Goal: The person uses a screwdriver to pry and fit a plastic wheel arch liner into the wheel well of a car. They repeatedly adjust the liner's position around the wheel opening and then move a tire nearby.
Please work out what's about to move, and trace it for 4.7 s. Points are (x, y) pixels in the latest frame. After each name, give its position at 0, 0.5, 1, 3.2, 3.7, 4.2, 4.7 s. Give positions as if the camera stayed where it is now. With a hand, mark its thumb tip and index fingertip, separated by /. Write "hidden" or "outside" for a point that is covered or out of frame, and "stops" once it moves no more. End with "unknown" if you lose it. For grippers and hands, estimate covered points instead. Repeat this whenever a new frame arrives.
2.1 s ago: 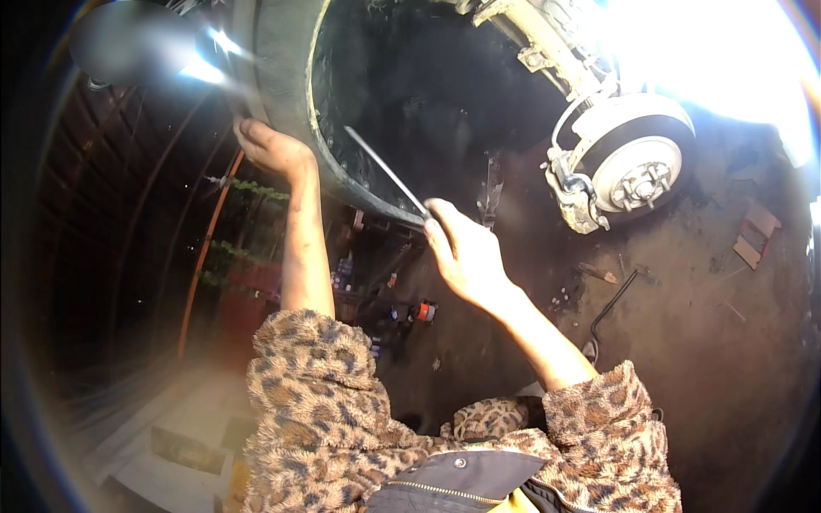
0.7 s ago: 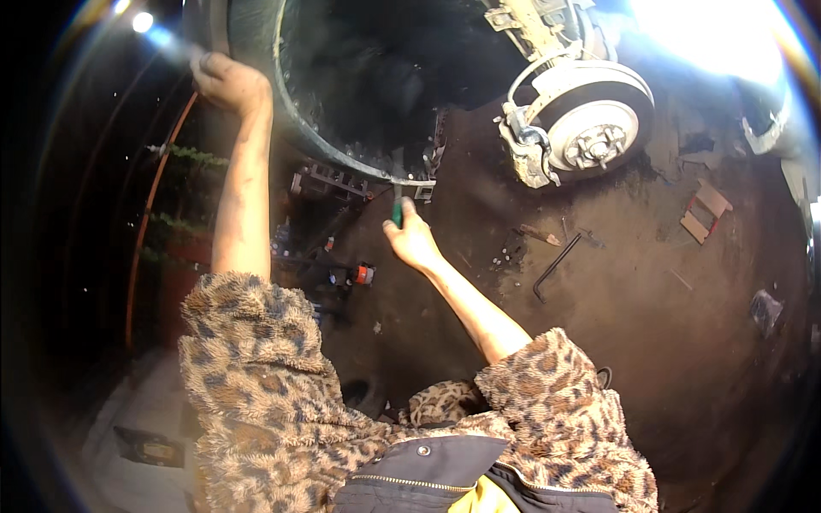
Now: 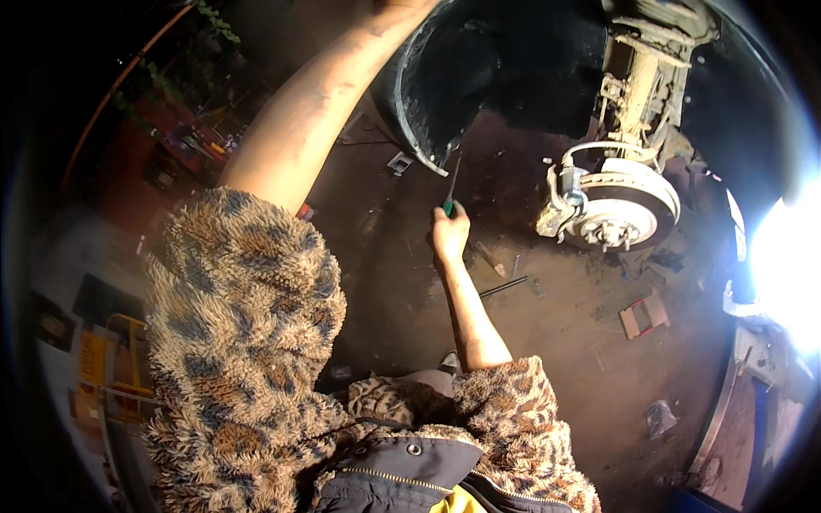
green-handled screwdriver: (452, 192) (463, 216) (474, 219) (560, 216) (578, 212) (587, 199) (704, 167)
dark plastic wheel arch liner trim: (389, 90) outside outside outside outside outside outside
right hand: (439, 209)/(451, 201) (447, 229)/(459, 224) (457, 233)/(471, 227) (536, 252)/(553, 240) (543, 255)/(569, 235) (548, 268)/(596, 239) (637, 291)/(709, 246)

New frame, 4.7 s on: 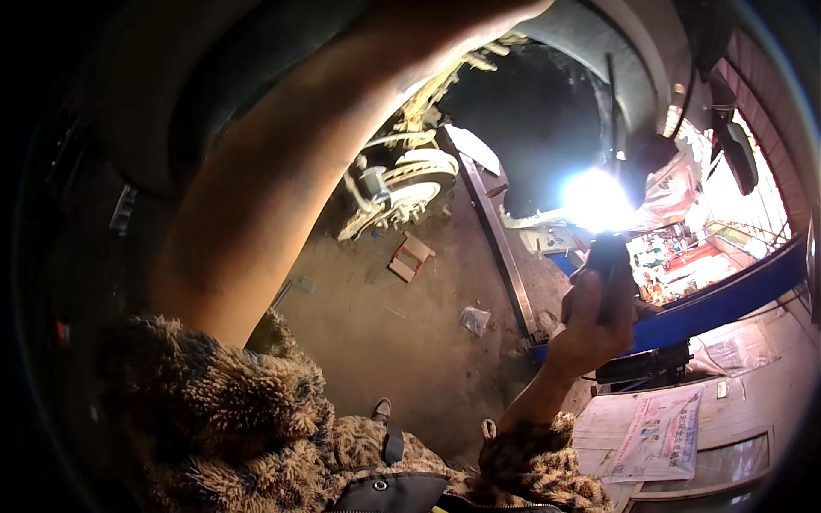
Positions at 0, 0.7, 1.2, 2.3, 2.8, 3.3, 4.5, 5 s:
green-handled screwdriver: (613, 205) (644, 192) (635, 173) (668, 151) (593, 134) (588, 158) (301, 170) (350, 205)
dark plastic wheel arch liner trim: (577, 32) (573, 23) (578, 35) (454, 6) (465, 8) (414, 41) (452, 50) (415, 63)
left hand: outside outside outside outside outside (487, 8)/(488, 48) (511, 15)/(502, 60) (517, 22)/(494, 49)
right hand: (592, 270)/(617, 239) (635, 267)/(658, 238) (647, 273)/(673, 229) (690, 260)/(712, 194) (653, 300)/(667, 203) (605, 323)/(611, 254) (306, 361)/(251, 245) (359, 399)/(322, 288)

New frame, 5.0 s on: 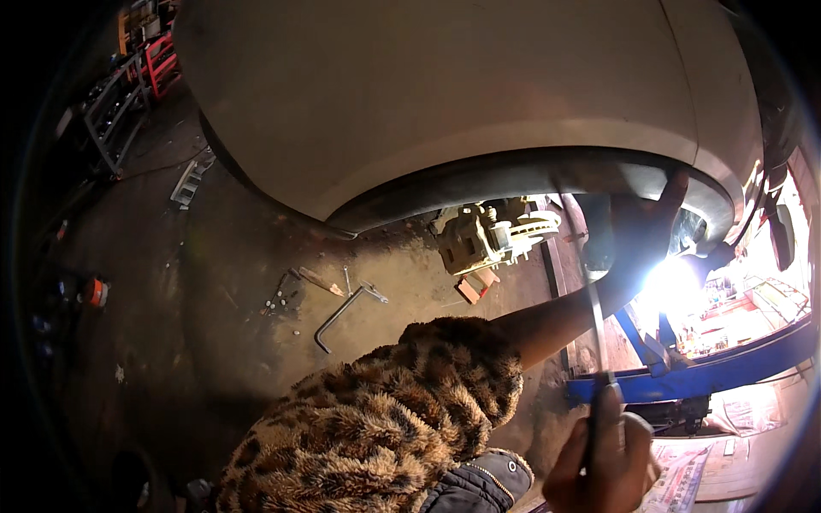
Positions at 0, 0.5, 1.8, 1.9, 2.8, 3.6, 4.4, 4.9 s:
green-handled screwdriver: (598, 327) (534, 323) (691, 323) (690, 317) (661, 330) (595, 357) (494, 337) (579, 298)
dark plastic wheel arch liner trim: (590, 172) (603, 182) (659, 166) (659, 164) (653, 163) (670, 161) (717, 100) (726, 113)
left hand: (675, 177)/(647, 179) (681, 178)/(650, 223) (656, 158)/(621, 140) (653, 158)/(620, 138) (651, 160)/(617, 145) (597, 164)/(668, 148) (745, 141)/(738, 87) (735, 151)/(732, 108)
right hand: (581, 429)/(592, 378) (536, 406)/(536, 381) (664, 388)/(695, 359) (665, 384)/(695, 355) (640, 398)/(668, 372) (583, 401)/(599, 380) (499, 374)/(507, 352) (564, 337)/(564, 308)

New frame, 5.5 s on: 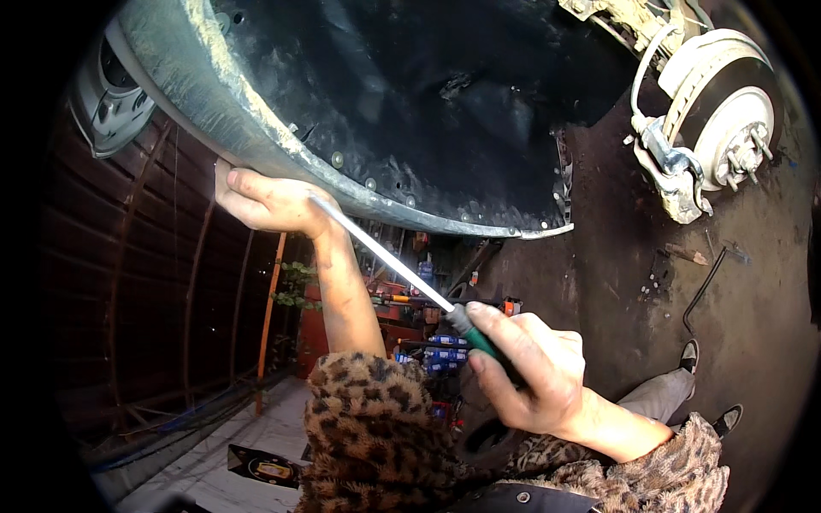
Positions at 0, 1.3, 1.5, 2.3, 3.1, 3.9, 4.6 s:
green-handled screwdriver: (430, 294) (498, 299) (503, 283) (530, 284) (555, 281) (245, 201) (255, 187)
dark plastic wheel arch liner trim: (199, 90) (233, 123) (239, 129) (316, 172) (404, 256) (456, 204) (403, 177)
left hand: (227, 177)/(228, 156) (301, 192)/(262, 174) (295, 192)/(254, 176) (284, 206)/(270, 185) (295, 192)/(274, 183) (351, 220)/(334, 201) (426, 207)/(442, 157)
right hand: (487, 351)/(483, 305) (521, 334)/(528, 314) (518, 316)/(528, 296) (541, 319)/(549, 305) (552, 313)/(560, 311) (330, 169)/(331, 140) (325, 160)/(317, 156)

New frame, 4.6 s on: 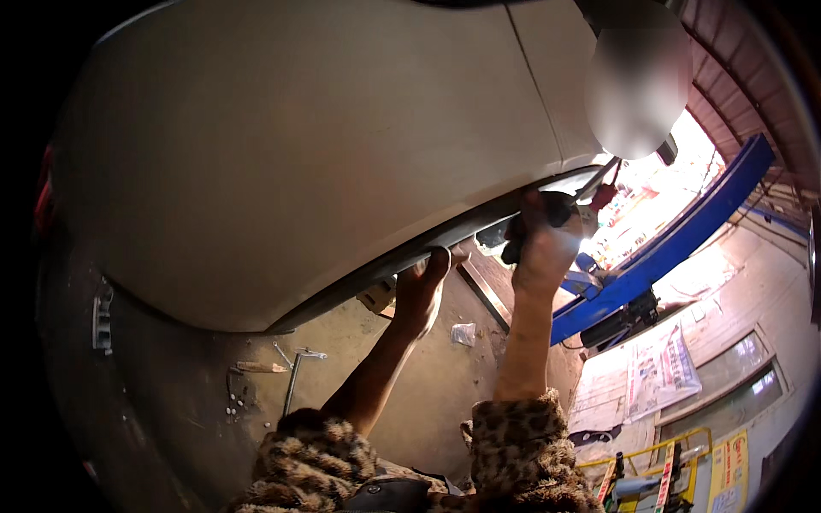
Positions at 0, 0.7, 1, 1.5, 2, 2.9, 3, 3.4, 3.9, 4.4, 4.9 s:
green-handled screwdriver: (577, 195) (567, 170) (558, 164) (502, 164) (506, 154) (479, 156) (484, 160) (602, 165) (589, 142) (587, 184) (585, 224)
dark plastic wheel arch liner trim: (475, 221) (488, 198) (483, 197) (422, 220) (442, 209) (530, 175) (532, 174) (556, 158) (557, 154) (553, 150) (570, 154)
left hand: (439, 249)/(446, 219) (455, 210)/(447, 178) (458, 209)/(446, 187) (445, 196)/(437, 174) (404, 271)/(419, 296) (460, 213)/(457, 204) (462, 207)/(451, 200) (462, 181)/(441, 212) (450, 179)/(438, 217) (414, 172)/(406, 209) (406, 163)/(380, 209)
right hand: (527, 191)/(539, 197) (519, 181)/(527, 181) (516, 181)/(528, 185) (481, 202)/(480, 190) (491, 190)/(481, 179) (476, 214)/(485, 204) (479, 214)/(492, 205) (577, 170)/(568, 183) (576, 168)/(575, 156) (587, 188)/(576, 194) (576, 215)/(569, 225)

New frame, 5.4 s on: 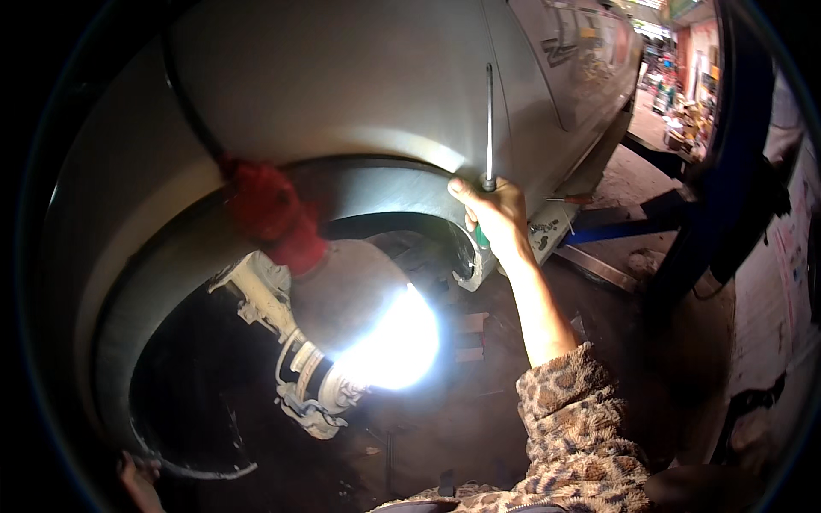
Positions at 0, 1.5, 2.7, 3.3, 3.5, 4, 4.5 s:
green-handled screwdriver: (489, 167) (495, 158) (530, 243) (550, 267) (548, 270) (548, 254) (523, 272)
dark plastic wheel arch liner trim: (205, 237) (438, 155) (391, 264) (415, 305) (412, 277) (385, 230) (402, 227)
right hand: (452, 180)/(461, 192) (467, 172)/(476, 188) (485, 261)/(491, 272) (502, 287)/(504, 297) (504, 286)/(505, 296) (509, 263)/(508, 277) (497, 282)/(501, 292)

